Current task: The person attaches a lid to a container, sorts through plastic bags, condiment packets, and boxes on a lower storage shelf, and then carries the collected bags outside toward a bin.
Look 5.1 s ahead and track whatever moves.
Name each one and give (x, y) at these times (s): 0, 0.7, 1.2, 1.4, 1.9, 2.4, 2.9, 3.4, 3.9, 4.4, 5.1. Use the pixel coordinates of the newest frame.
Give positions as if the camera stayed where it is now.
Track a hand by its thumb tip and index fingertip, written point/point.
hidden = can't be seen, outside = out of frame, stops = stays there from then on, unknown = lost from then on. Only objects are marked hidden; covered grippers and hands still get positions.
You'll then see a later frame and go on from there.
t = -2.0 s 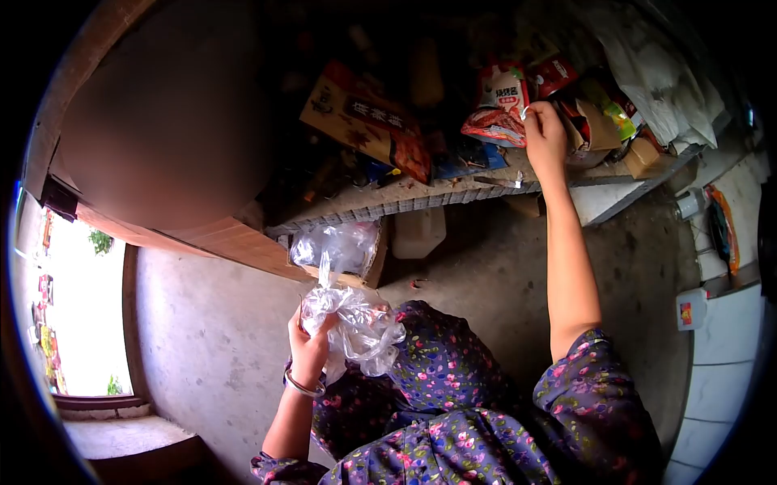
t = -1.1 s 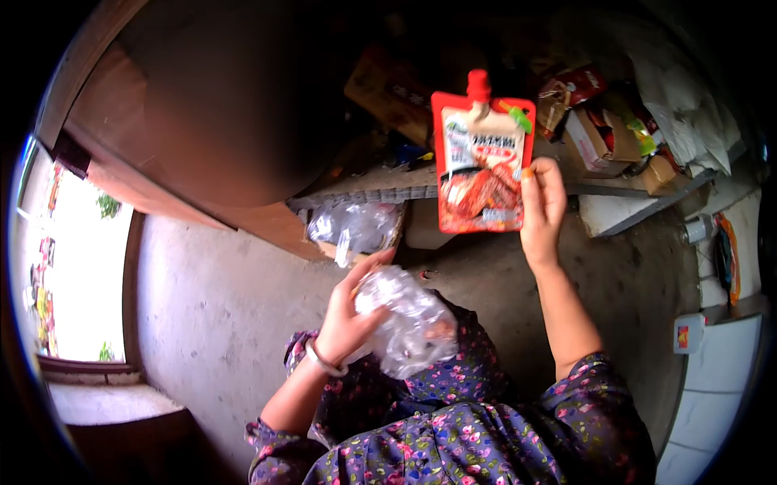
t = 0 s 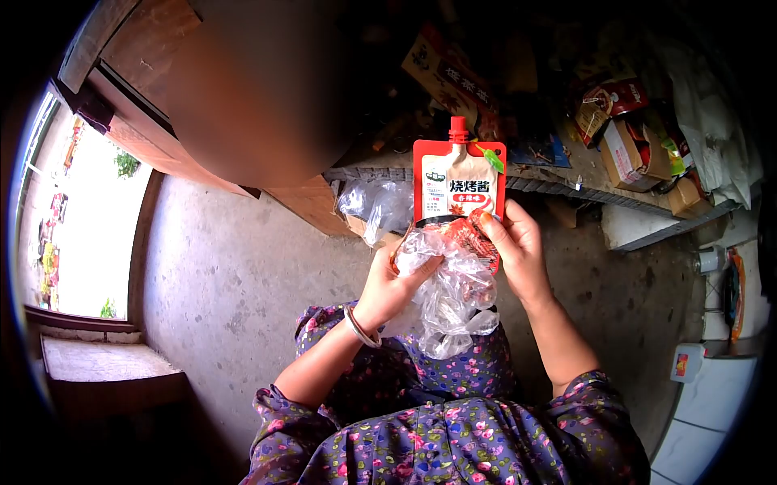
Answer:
crumpled clear plastic bag: (449, 289) (422, 250) (410, 205) (428, 245) (404, 234) (405, 235) (425, 245) (405, 237) (389, 258) (368, 271) (358, 286)
red spouted sauce pouch: (459, 194) (460, 196) (502, 239) (495, 202) (692, 195) (718, 186) (672, 140) (675, 156) stops
white woven sack: (710, 127) (710, 127) (710, 127) (710, 127) (710, 127) (710, 127) (710, 127) (716, 122) (685, 85) (665, 68) (749, 188)
left hand: (438, 262)/(437, 245) (412, 217)/(402, 181) (389, 192)/(379, 177) (422, 218)/(419, 199) (372, 211)/(375, 201) (388, 228)/(377, 211) (411, 229)/(397, 210) (388, 221)/(381, 210) (368, 234)/(355, 228) (345, 246)/(342, 242) (334, 263)/(329, 251)
right hand: (485, 217)/(475, 207) (493, 209)/(484, 209) (501, 223)/(491, 217) (512, 193)/(508, 182) (701, 217)/(703, 199) (725, 203)/(727, 194) (666, 154)/(661, 147) (676, 86)/(704, 96) (615, 44)/(618, 43) (661, 68)/(649, 65) (761, 219)/(754, 186)

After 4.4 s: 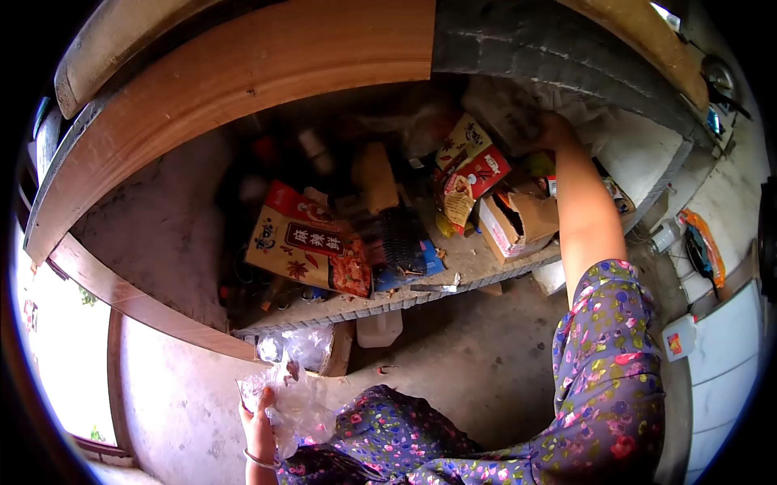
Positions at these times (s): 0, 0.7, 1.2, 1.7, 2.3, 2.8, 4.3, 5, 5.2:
crumpled clear plastic bag: (289, 406) (287, 418) (310, 411) (393, 396) (488, 436) (464, 413) (399, 404) (418, 391) (420, 398)
white woven sack: (528, 109) (653, 188) (547, 355) (483, 366) (465, 369) (448, 353) (467, 376) (484, 366) (487, 371)
left hand: (264, 391)/(264, 386) (261, 404)/(258, 394) (295, 399)/(291, 386) (410, 385)/(403, 350) (503, 418)/(516, 392) (475, 388)/(479, 369) (394, 383)/(367, 362) (417, 361)/(416, 361) (426, 372)/(428, 367)
right hand: (528, 108)/(518, 109) (686, 202)/(665, 177) (539, 363)/(544, 352) (467, 412)/(468, 400) unknown

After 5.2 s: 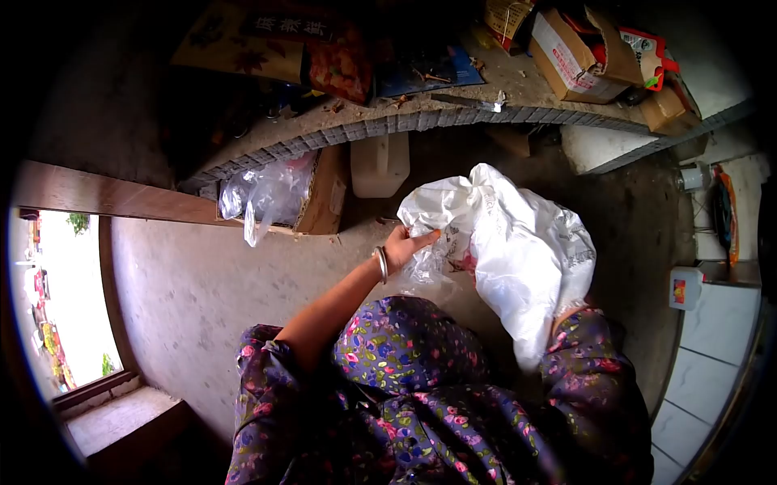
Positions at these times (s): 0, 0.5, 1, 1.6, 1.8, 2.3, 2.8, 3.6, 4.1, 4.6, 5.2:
crumpled clear plastic bag: (425, 269) (406, 258) (374, 272) (350, 275) (385, 253) (482, 228) (343, 257) (289, 269) (352, 248) (363, 233) (371, 269)
white woven sack: (512, 245) (505, 246) (478, 263) (471, 256) (490, 250) (490, 250) (448, 232) (414, 247) (441, 268) (441, 268) (437, 261)
small white and blue packet: hidden hidden hidden (590, 236) (595, 225) (539, 221) (357, 191) (318, 222) (401, 206) (444, 200) (342, 257)
left hand: (437, 234)/(438, 228) (405, 229)/(396, 229) (376, 239)/(360, 241) (356, 266)/(346, 252) (397, 225)/(386, 214) (533, 199)/(521, 166) (315, 162)/(364, 169) (278, 212)/(281, 193) (341, 162)/(360, 173) (353, 172)/(360, 176) (380, 239)/(367, 235)

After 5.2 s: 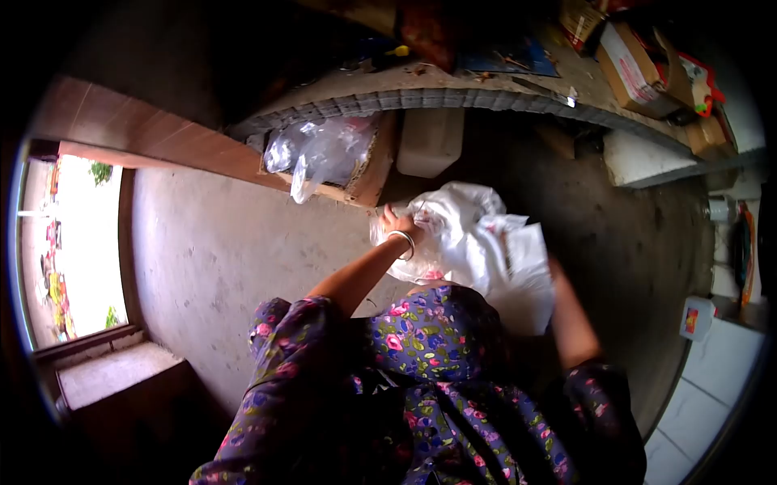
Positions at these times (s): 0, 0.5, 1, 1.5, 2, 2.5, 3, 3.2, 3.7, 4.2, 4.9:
crumpled clear plastic bag: (407, 249) (286, 281) (167, 282) (181, 307) hidden hidden hidden hidden hidden (44, 287) (71, 311)
white woven sack: (480, 249) (321, 261) (171, 258) (176, 265) hidden hidden hidden hidden hidden (48, 300) (73, 320)
small white and blue packet: (391, 229) (334, 252) (186, 223) (181, 238) hidden hidden hidden hidden hidden (46, 199) (87, 202)
left hand: (421, 220)/(407, 214) (296, 230)/(317, 235) (175, 254)/(178, 241) (174, 276)/(182, 270) unknown
right hand: (509, 236)/(499, 231) (336, 265)/(330, 260) (185, 242)/(186, 239) (185, 256)/(180, 253) unknown

